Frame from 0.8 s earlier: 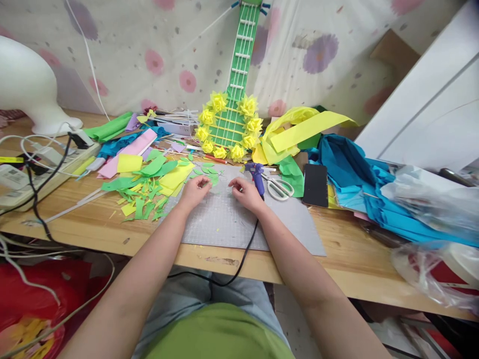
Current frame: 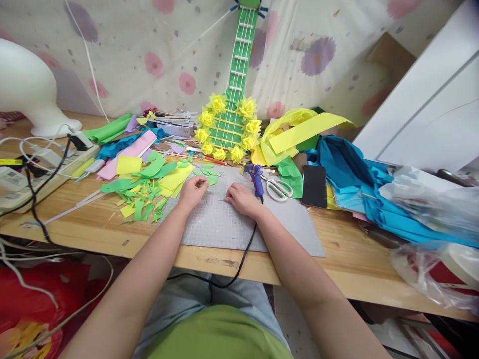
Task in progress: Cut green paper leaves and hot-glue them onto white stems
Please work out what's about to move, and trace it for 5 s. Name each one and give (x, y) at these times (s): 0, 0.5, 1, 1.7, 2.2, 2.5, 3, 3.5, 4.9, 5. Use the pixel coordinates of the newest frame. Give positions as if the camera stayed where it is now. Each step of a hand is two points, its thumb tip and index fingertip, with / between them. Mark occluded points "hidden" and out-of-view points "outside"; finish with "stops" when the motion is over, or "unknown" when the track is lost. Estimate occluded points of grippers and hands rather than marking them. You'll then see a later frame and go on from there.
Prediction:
small green paper leaf: (201, 183) (208, 187) (218, 192) (219, 192) (218, 191) (217, 191) (218, 192) (216, 194) (203, 192) (203, 191)
left hand: (208, 183)/(207, 184) (215, 188)/(212, 189) (217, 191)/(215, 192) (218, 191)/(215, 191) (220, 189)/(217, 192) (219, 188)/(216, 191) (219, 189)/(216, 192) (218, 188)/(216, 195) (201, 190)/(197, 188) (202, 193)/(199, 190)
right hand: (226, 199)/(227, 199) (227, 191)/(227, 191) (226, 191)/(226, 193) (226, 191)/(225, 193) (224, 191)/(224, 190) (226, 191)/(226, 193) (225, 191)/(225, 193) (225, 192)/(224, 195) (230, 194)/(227, 192) (232, 195)/(230, 193)

